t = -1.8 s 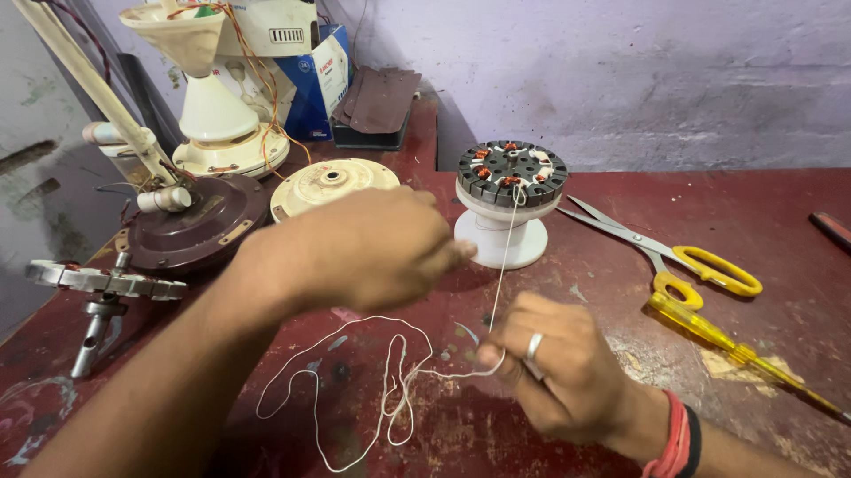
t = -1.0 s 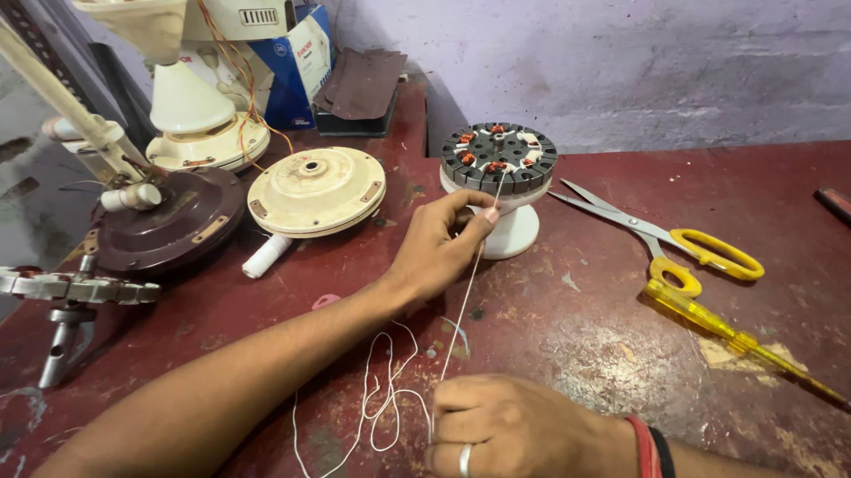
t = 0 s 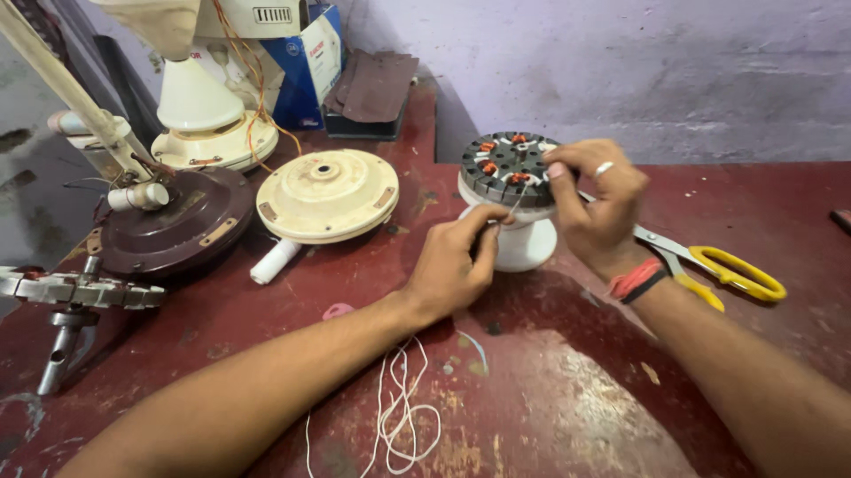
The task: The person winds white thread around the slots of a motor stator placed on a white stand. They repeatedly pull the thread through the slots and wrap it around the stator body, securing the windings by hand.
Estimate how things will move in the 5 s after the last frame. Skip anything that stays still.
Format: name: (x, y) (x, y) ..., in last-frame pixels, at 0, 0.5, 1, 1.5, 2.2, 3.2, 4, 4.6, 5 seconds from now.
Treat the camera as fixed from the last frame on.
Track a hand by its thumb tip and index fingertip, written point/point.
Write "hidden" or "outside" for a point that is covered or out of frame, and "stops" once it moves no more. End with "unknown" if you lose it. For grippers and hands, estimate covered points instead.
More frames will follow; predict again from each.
white thread: (404, 385) (397, 393) (396, 396) (398, 394) (396, 393) (405, 388) (537, 310) (531, 277) (629, 348)
left hand: (496, 228)/(506, 214) (494, 237)/(505, 221) (499, 228)/(510, 226) (499, 237)/(512, 224) (492, 236)/(502, 231) (503, 271)/(514, 263) (509, 317)/(520, 304) (563, 293)/(563, 221) (616, 404)/(623, 415)
right hand: (558, 163)/(551, 159) (539, 181)/(531, 168) (529, 191)/(528, 174) (537, 181)/(530, 166) (531, 185)/(525, 170) (527, 230)/(527, 169) (693, 182)/(688, 187) (682, 156)/(694, 153) (659, 162)/(672, 163)

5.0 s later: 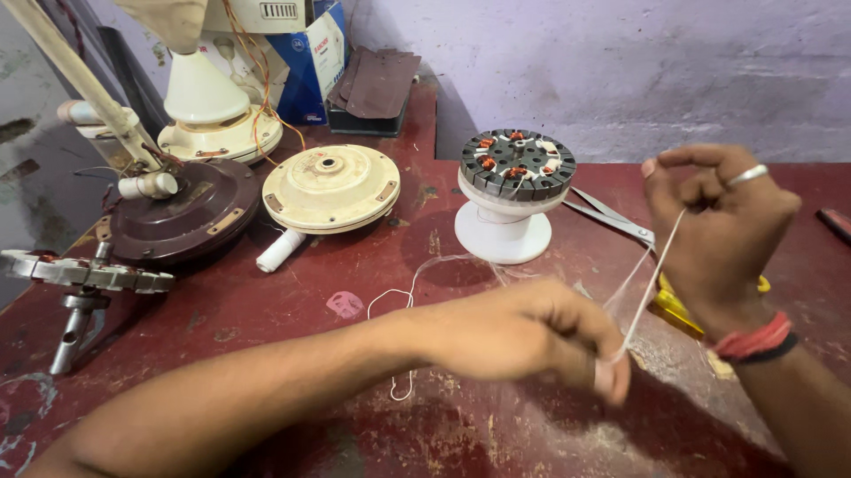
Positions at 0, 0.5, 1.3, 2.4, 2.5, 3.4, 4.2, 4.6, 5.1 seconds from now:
white thread: (622, 339) (587, 332) (489, 262) (518, 319) (522, 322) (511, 306) (507, 310) stops
left hand: (608, 391)/(615, 402) (402, 475)/(396, 452) (464, 213)/(462, 223) (527, 289)/(489, 297) (529, 309)/(508, 309) (497, 200)/(482, 223) (477, 183)/(467, 193) (494, 177)/(484, 202) (500, 186)/(485, 194)
right hand: (655, 160)/(667, 162) (696, 214)/(719, 199) (568, 247)/(551, 252) (539, 251)/(522, 223) (531, 255)/(512, 239) (596, 191)/(585, 200) (553, 212)/(539, 226) (541, 214)/(543, 210) (510, 163)/(521, 161)

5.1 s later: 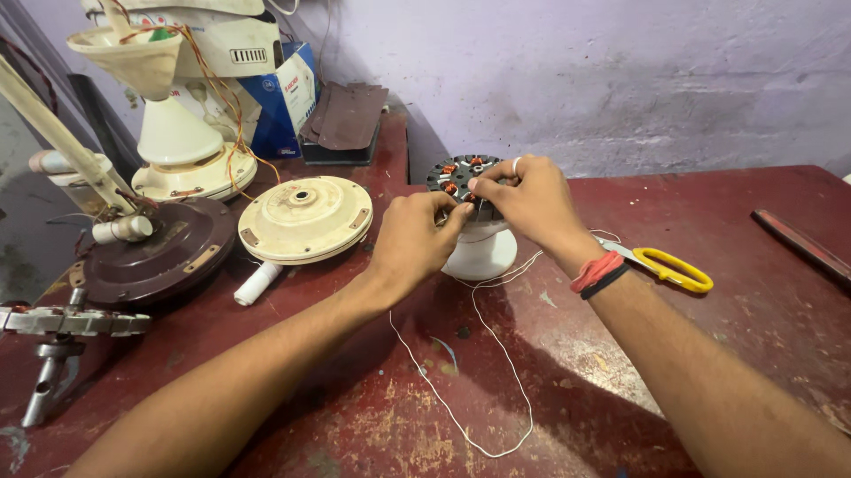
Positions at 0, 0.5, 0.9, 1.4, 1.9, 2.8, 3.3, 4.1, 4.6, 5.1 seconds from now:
white thread: (483, 323) (478, 320) (474, 305) (462, 285) (451, 304) (439, 315) (428, 318) (405, 354) (441, 261) (429, 325)
left hand: (468, 206)/(456, 214) (470, 221)/(483, 229) (485, 237)/(484, 255) (400, 454)/(388, 451) (458, 231)/(391, 281) outside/(337, 471) (470, 241)/(468, 256) (448, 244)/(458, 220) (434, 268)/(443, 263) (448, 321)/(452, 323)
right hand: (477, 184)/(487, 181) (537, 157)/(538, 165) (483, 272)/(484, 271) (441, 328)/(442, 306) (444, 383)/(438, 385) (489, 251)/(499, 248) (469, 310)/(474, 315) (467, 263)/(471, 268) (471, 382)/(489, 381) (493, 341)/(493, 349)

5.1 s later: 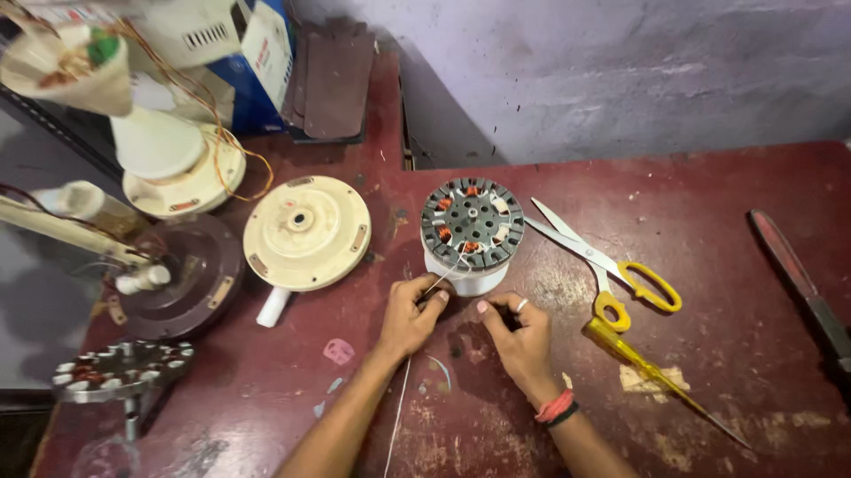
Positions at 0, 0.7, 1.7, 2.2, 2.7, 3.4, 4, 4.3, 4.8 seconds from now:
white thread: (428, 292) (454, 297) (458, 329) (439, 351) (426, 364) (464, 379) (438, 360) (437, 349) (425, 364)
left hand: (445, 289)/(449, 288) (445, 315)/(456, 304) (422, 416)/(442, 400) outside outside (392, 324)/(390, 290) (462, 262)/(463, 240) stops
right hand: (485, 305)/(485, 310) (465, 285)/(465, 284) (540, 354)/(532, 335) (489, 344)/(499, 316) (452, 316)/(435, 316) (476, 313)/(461, 309) (444, 338)/(440, 337) (446, 321)/(436, 335) (435, 319)/(428, 332)

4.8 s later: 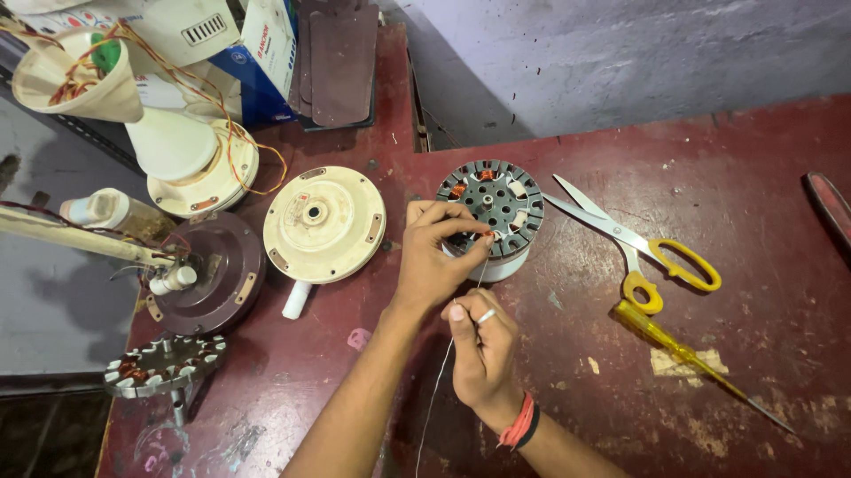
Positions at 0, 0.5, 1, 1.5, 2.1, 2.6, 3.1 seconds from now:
white thread: (448, 349) (439, 355) (434, 353) (433, 358) (434, 360) (434, 354) (500, 341)
left hand: (488, 244)/(486, 228) (487, 245)/(484, 230) (489, 243)/(485, 229) (493, 243)/(486, 231) (491, 238)/(486, 224) (494, 233)/(485, 228) (473, 336)/(483, 317)
right hand: (456, 306)/(450, 318) (433, 313)/(435, 319) (434, 312)/(437, 317) (439, 319)/(441, 324) (438, 318)/(440, 319) (444, 322)/(443, 323) (495, 383)/(492, 378)

